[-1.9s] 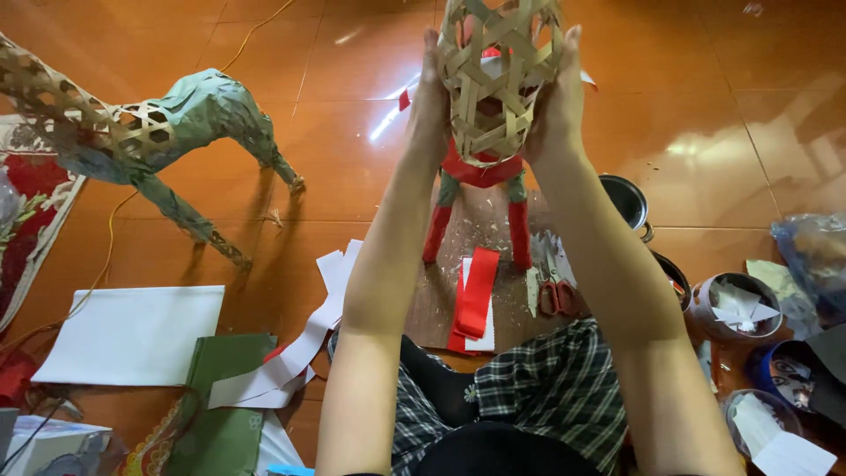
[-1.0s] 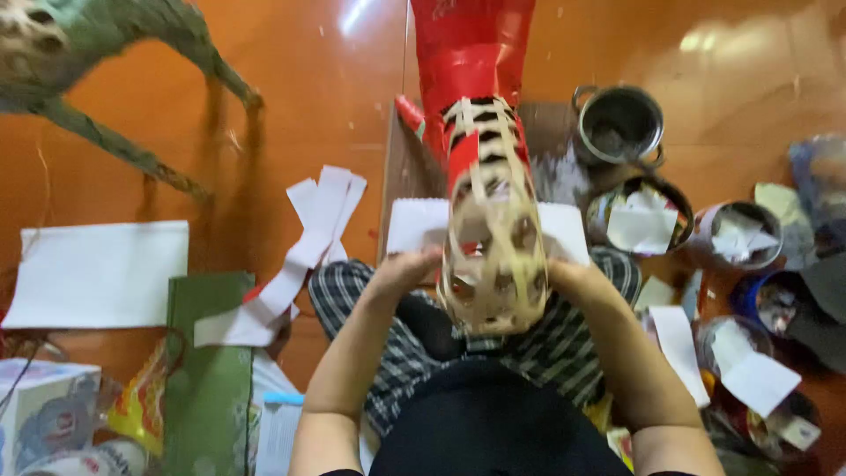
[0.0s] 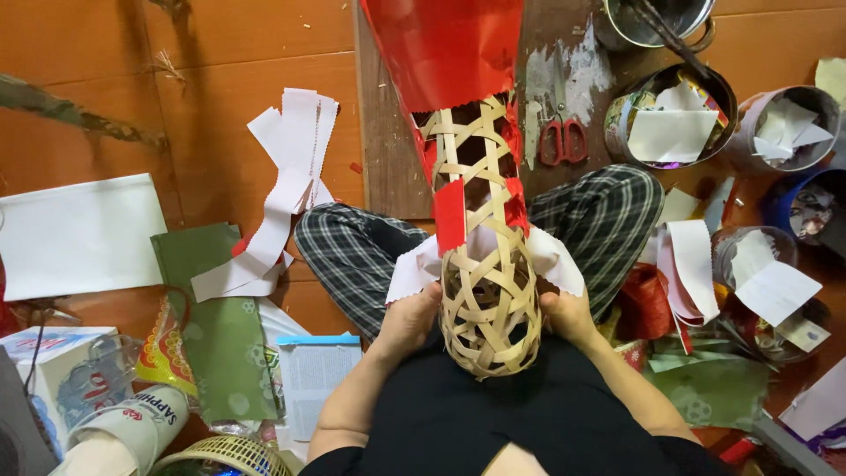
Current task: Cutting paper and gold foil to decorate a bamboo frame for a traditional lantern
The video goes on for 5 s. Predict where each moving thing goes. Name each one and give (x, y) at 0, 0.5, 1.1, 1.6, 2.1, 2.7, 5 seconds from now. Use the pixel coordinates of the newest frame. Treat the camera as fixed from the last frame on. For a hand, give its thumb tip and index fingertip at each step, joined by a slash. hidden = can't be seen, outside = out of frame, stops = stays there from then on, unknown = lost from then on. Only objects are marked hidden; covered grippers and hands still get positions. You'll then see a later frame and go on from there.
red paper-covered bamboo horse frame: (469, 139) (468, 140) (463, 142) (463, 145) (462, 141) (472, 129) outside
left hand: (445, 275)/(456, 278) (444, 277)/(441, 226) (487, 296)/(454, 232) (488, 294)/(439, 220) (481, 295)/(432, 209) (499, 304)/(470, 207) (426, 108)/(390, 58)
right hand: (532, 298)/(527, 240) (521, 293)/(518, 281) (525, 275)/(491, 284) (513, 311)/(513, 228) (513, 292)/(510, 258) (520, 276)/(513, 271) unknown

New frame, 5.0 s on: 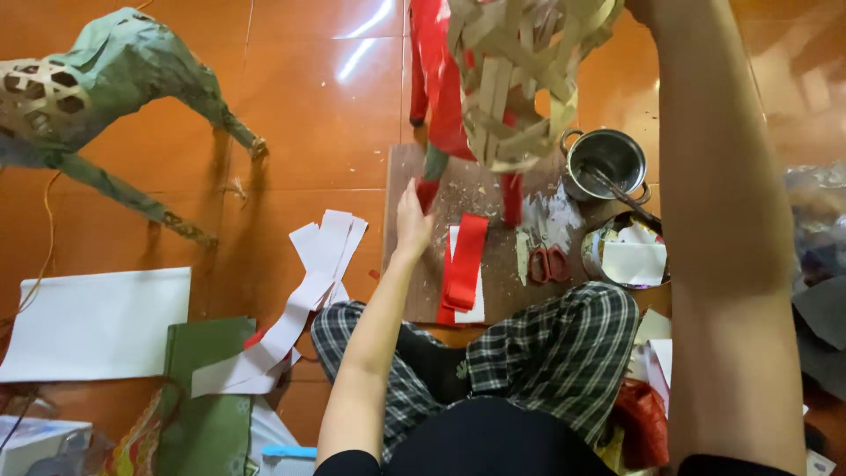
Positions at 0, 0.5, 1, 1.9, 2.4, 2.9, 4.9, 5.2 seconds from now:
red paper-covered bamboo horse frame: (482, 86) (487, 96) (495, 114) (437, 139) stops
printed booklet with blue spine: (288, 463) (288, 463) (288, 463) (288, 463) (288, 463) (288, 463) outside outside
left hand: (436, 214)/(413, 177) (443, 214)/(427, 193) (422, 230)/(400, 204) unknown

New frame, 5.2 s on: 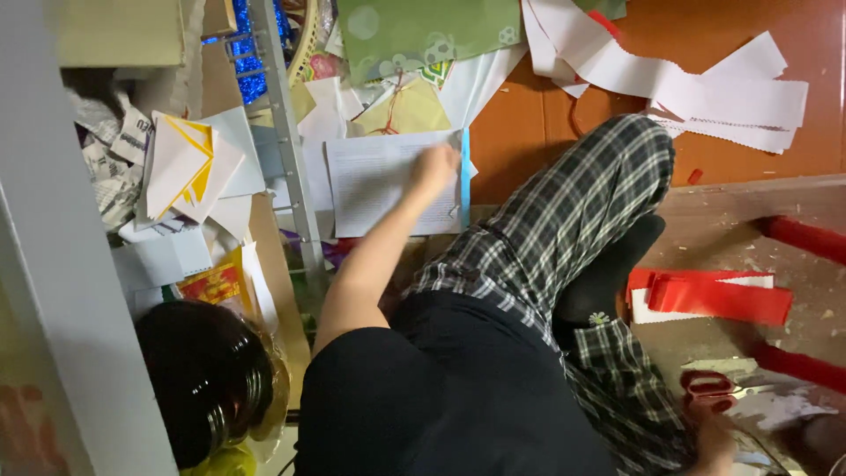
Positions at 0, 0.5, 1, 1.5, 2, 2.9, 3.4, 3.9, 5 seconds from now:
gold foil sheet: (400, 108) (400, 108) (400, 108) (400, 108) (493, 201) (828, 421) (775, 382) (800, 371) outside
red-handled scissors: (724, 390) (724, 390) (724, 390) (724, 390) (724, 390) (724, 390) (724, 390) (719, 391) (583, 357)
printed booklet with blue spine: (397, 182) (423, 213) stops
thin red string: (390, 112) (395, 112) (425, 37) hidden hidden hidden hidden hidden (412, 179)
left hand: (454, 156)/(452, 170) (400, 134)/(400, 119) (448, 68)/(452, 59) (356, 34)/(362, 15) (445, 165)/(443, 158) (664, 329)/(671, 303) (641, 273)/(641, 262) (629, 229)/(626, 228) (684, 204)/(695, 182)
right hand: (693, 409)/(706, 434) (707, 417)/(732, 443) (701, 414)/(711, 413) (698, 387)/(701, 394) (692, 387)/(699, 392) (632, 330)/(642, 338) (677, 351)/(673, 355) (697, 384)/(724, 400) (568, 365)/(571, 347)

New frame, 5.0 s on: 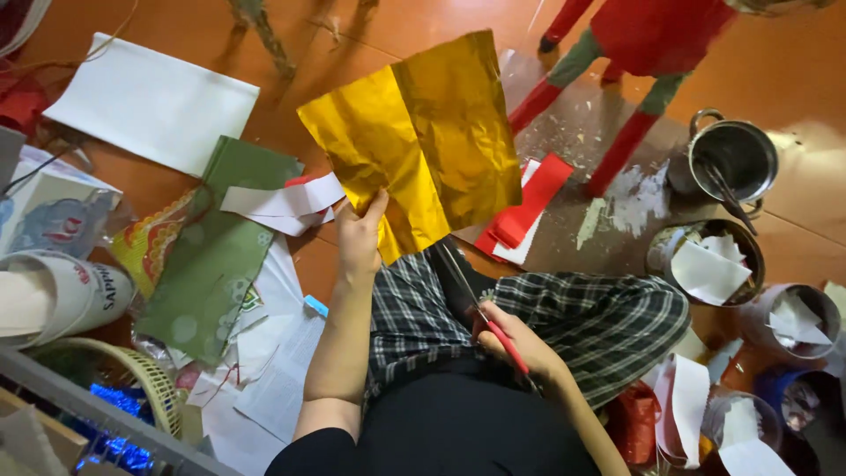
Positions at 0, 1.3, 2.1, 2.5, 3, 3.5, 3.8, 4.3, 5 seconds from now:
gold foil sheet: (420, 143) (471, 197) (478, 229) (452, 235) (316, 227) (258, 254) (418, 202) (508, 188) (550, 257)
gold foil offcut: hidden hidden hidden (532, 198) (373, 231) (344, 263) (323, 287) stops
red-handled scissors: (484, 317) (482, 281) (488, 269) (494, 255) (360, 248) (514, 278) (597, 239) (619, 243) (619, 243)
left hand: (387, 189)/(378, 174) (432, 220)/(427, 207) (443, 248)/(440, 240) (446, 250)/(442, 240) (329, 259)/(320, 251) (240, 261)/(239, 259) (402, 212)/(397, 227) (505, 200)/(504, 213) (611, 91)/outside
right hand: (479, 335)/(472, 322) (472, 289)/(466, 290) (471, 274)/(459, 264) (483, 260)/(468, 249) (329, 248)/(336, 237) (483, 271)/(475, 265) (589, 231)/(598, 236) (552, 227)/(553, 194) (730, 74)/(735, 43)

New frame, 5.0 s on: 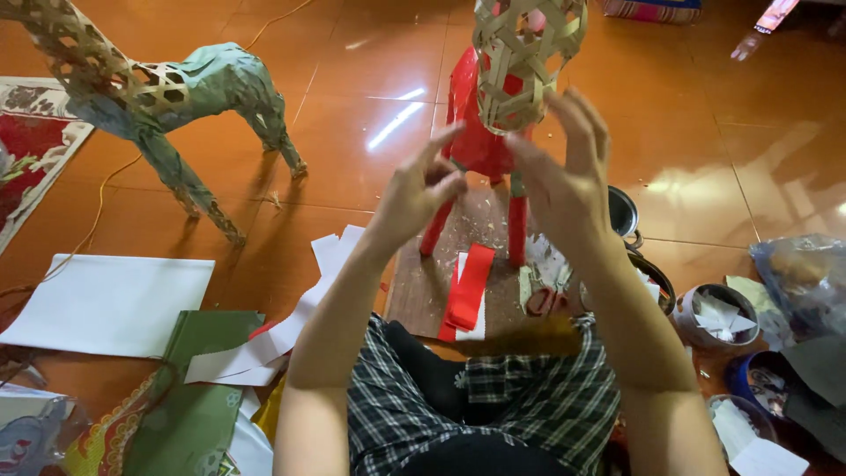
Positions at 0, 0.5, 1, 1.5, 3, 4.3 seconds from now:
red paper-covered bamboo horse frame: (500, 99) (494, 104) (474, 186) (474, 186) (474, 186) (504, 90)
gold foil sheet: (529, 340) (529, 340) (529, 340) (486, 329) (519, 106) (522, 92)
left hand: (465, 181)/(463, 127) (471, 142)/(483, 103) (441, 193)/(431, 159) (483, 343)/(497, 301) (465, 76)/(463, 42) (475, 58)/(437, 33)
right hand: (511, 154)/(501, 138) (492, 102)/(502, 94) (529, 215)/(534, 198) (511, 334)/(502, 332) (556, 83)/(547, 76) (544, 59)/(549, 37)

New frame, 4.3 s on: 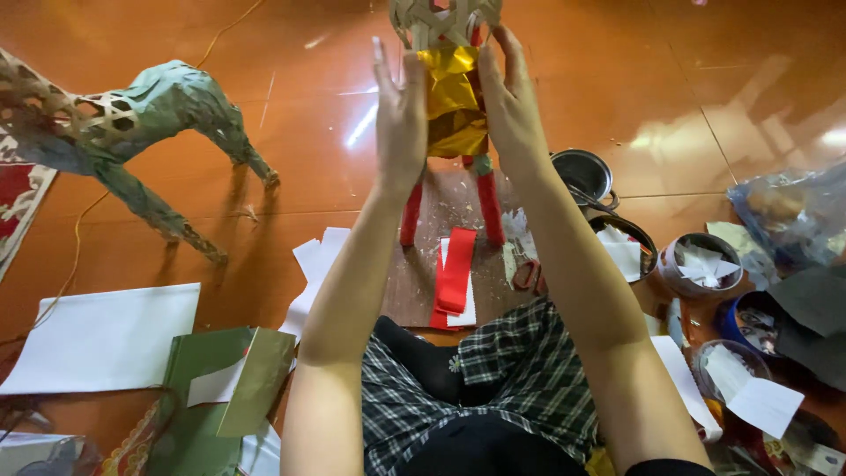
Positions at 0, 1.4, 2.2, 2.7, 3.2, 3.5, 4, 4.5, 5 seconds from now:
red paper-covered bamboo horse frame: (449, 93) (422, 92) (368, 75) (349, 109) (348, 119) (333, 133) (337, 158) (333, 154) (321, 151)
gold foil sheet: (453, 102) (399, 42) (367, 93) (359, 152) (358, 165) (374, 186) (383, 211) (398, 205) (390, 192)
left hand: (410, 65)/(374, 40) outside (315, 71)/(338, 49) (299, 138)/(326, 127) (302, 161)/(325, 146) (303, 189)/(330, 171) (327, 221)/(352, 189) (357, 229)/(354, 201) (353, 203)/(342, 184)
right hand: (486, 54)/(491, 28) (433, 65)/(443, 12) (486, 348)/(465, 344) (499, 334)/(475, 328) (455, 362)/(419, 354) (440, 258)/(425, 260) (424, 243)/(456, 190) (418, 236)/(418, 230) (411, 225)/(416, 202)

